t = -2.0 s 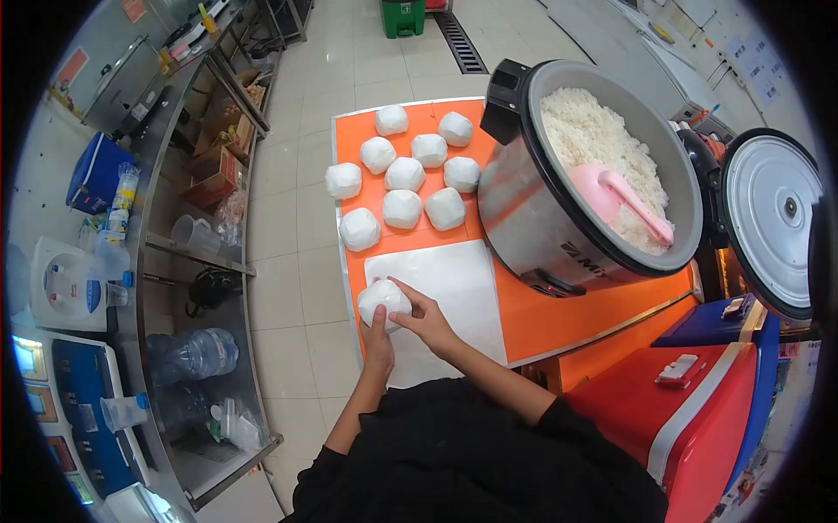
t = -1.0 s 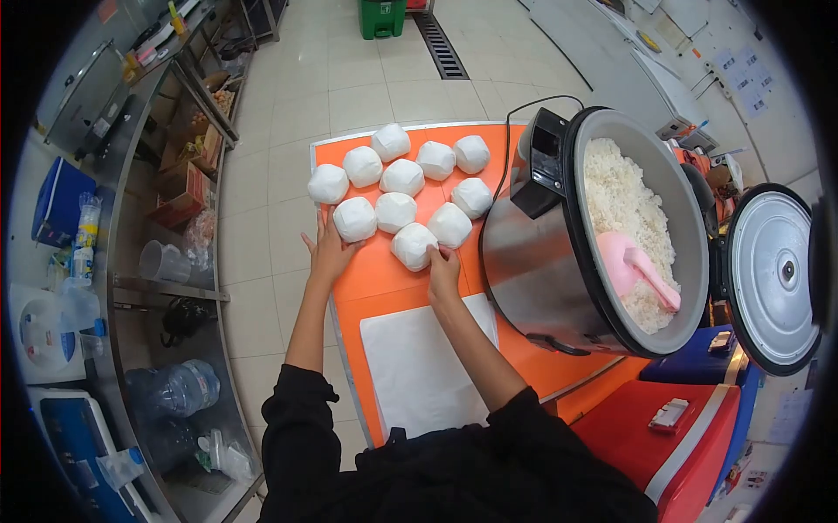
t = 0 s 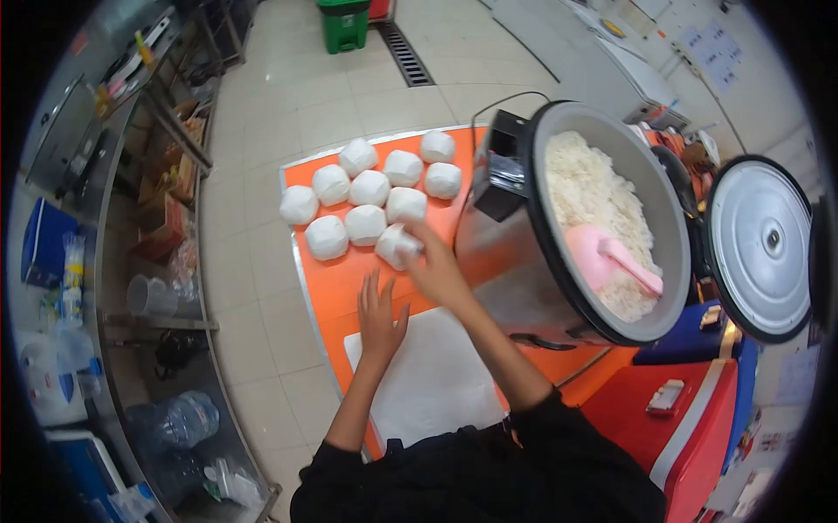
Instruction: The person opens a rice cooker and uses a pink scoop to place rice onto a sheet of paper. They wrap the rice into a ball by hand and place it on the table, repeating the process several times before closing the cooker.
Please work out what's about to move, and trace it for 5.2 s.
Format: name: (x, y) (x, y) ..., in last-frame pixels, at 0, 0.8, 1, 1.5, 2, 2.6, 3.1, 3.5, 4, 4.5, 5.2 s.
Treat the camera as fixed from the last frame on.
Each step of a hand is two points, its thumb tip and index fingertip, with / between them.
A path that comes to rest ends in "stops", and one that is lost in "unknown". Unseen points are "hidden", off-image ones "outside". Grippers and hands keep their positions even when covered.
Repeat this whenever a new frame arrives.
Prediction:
pink rice scoop: (601, 255) (623, 171) (606, 154) (602, 271) (610, 188) (556, 226) (591, 263) (540, 224) (566, 240) (650, 256) (437, 349)
mound of cooked rice: hidden hidden hidden hidden hidden hidden hidden hidden hidden (690, 301) (431, 381)
left hand: (406, 307)/(392, 284) (438, 436)/(428, 388) unknown
right hand: (406, 252)/(409, 225) (640, 176)/(636, 163) (620, 149)/(617, 149) (620, 265)/(614, 266) (638, 190)/(642, 208) (591, 216)/(583, 219) (625, 269)/(637, 283) (581, 232)/(577, 254) (611, 256)/(606, 279) (687, 286)/(680, 315) (439, 368)/(450, 361)

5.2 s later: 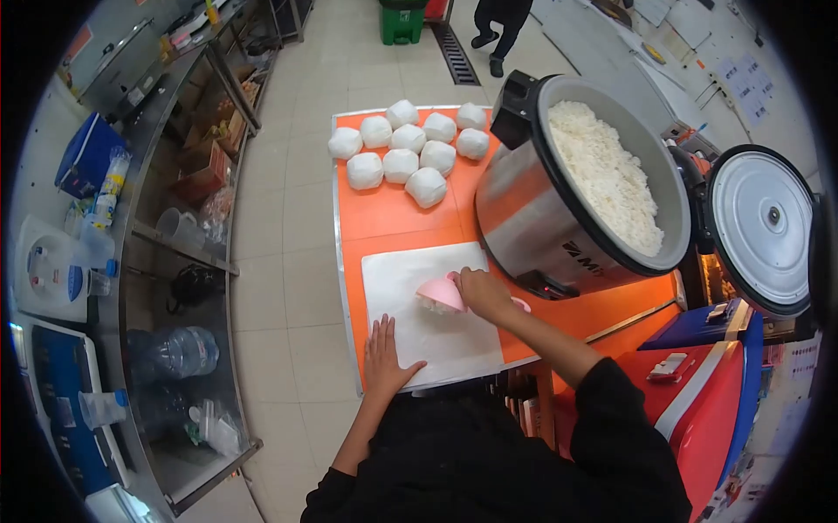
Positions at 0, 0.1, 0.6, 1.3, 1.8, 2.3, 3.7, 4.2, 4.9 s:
pink rice scoop: (446, 292) (439, 317) (431, 316) (601, 191) stops
left hand: (425, 364)/(390, 319) (425, 363)/(386, 319) (423, 367)/(382, 319) (394, 369)/(397, 360) (402, 358)/(369, 342) (383, 357)/(389, 358) (457, 366)/(436, 336) (408, 315)/(392, 295) (401, 348)/(405, 335)
right hand: (446, 293)/(457, 292) (442, 310)/(457, 304) (440, 333)/(452, 318) (479, 320)/(479, 311) (442, 373)/(437, 368) (495, 344)/(494, 347) (439, 341)/(432, 329) (428, 364)/(428, 331) (461, 340)/(460, 325)

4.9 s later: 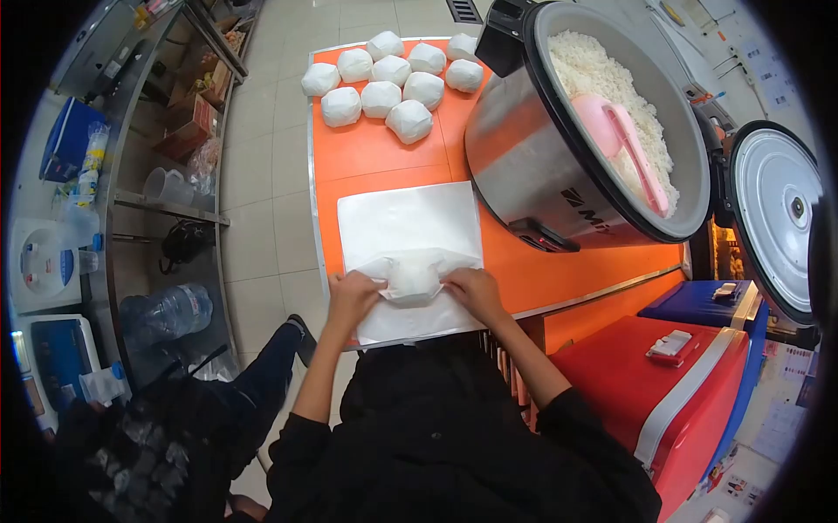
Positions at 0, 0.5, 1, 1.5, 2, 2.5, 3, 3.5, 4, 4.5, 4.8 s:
pink rice scoop: (611, 135) (611, 135) (611, 135) (611, 135) (611, 135) (616, 49) (598, 154) (604, 61) (567, 95) (610, 111) (594, 92)
white paper rice wrapper: (412, 277) (413, 277) (415, 278) (375, 259) (351, 141) (347, 133) stops
left hand: (379, 298)/(383, 284) (392, 264)/(407, 256) (403, 300)/(389, 267) (361, 262)/(363, 246) (355, 129)/(335, 128) (374, 266)/(361, 237) (385, 298)/(382, 273) (438, 86)/(433, 63) (492, 3)/(502, 11) stops
right hand: (445, 291)/(444, 274) (434, 257)/(432, 253) (420, 297)/(436, 260) (378, 260)/(379, 227) (631, 109)/(634, 95) (624, 44)/(625, 42) (605, 127)/(606, 145) (616, 70)/(607, 66) (592, 80)/(584, 99) (626, 110)/(625, 127) (620, 89)/(611, 100)

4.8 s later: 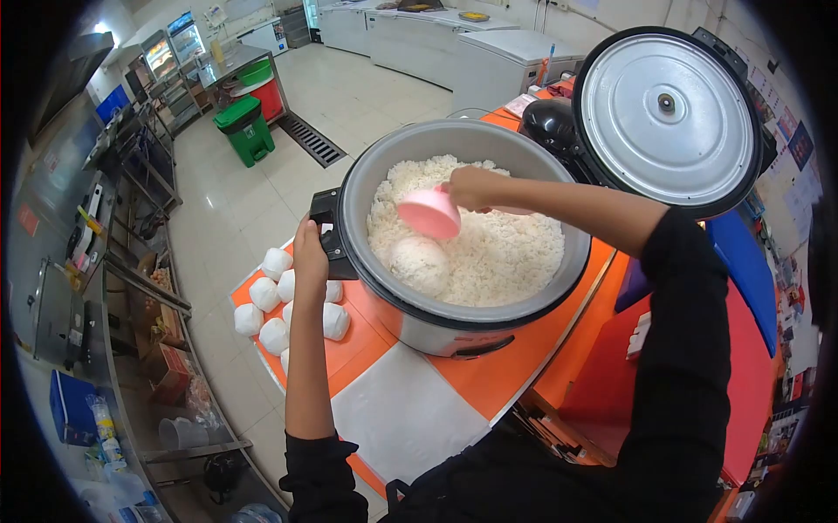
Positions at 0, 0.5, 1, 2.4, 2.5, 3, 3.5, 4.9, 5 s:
pink rice scoop: (433, 212) (450, 276) (474, 263) (399, 417) (396, 419) (408, 422) (408, 422) (399, 427) (396, 423)
rice cooker lid: (666, 119) (666, 119) (666, 119) (666, 119) (666, 119) (661, 113) (639, 63) (474, 209) (474, 209)
mound of cooked rice: hidden (440, 290) (459, 273) hidden hidden hidden hidden hidden hidden
left hand: (308, 220)/(322, 211) (308, 221)/(321, 211) (305, 223)/(306, 213) (426, 469)/(370, 452) (424, 471)/(370, 453) (411, 484)/(392, 464) (413, 471)/(401, 450) (410, 481)/(405, 471) (409, 480)/(405, 471)
right hand: (447, 196)/(449, 208) (476, 262)/(461, 259) (489, 252)/(488, 258) (404, 439)/(413, 424) (404, 444)/(410, 420) (758, 107)/(751, 122) (724, 55)/(729, 54) (426, 442)/(419, 424) (425, 439)/(419, 422)

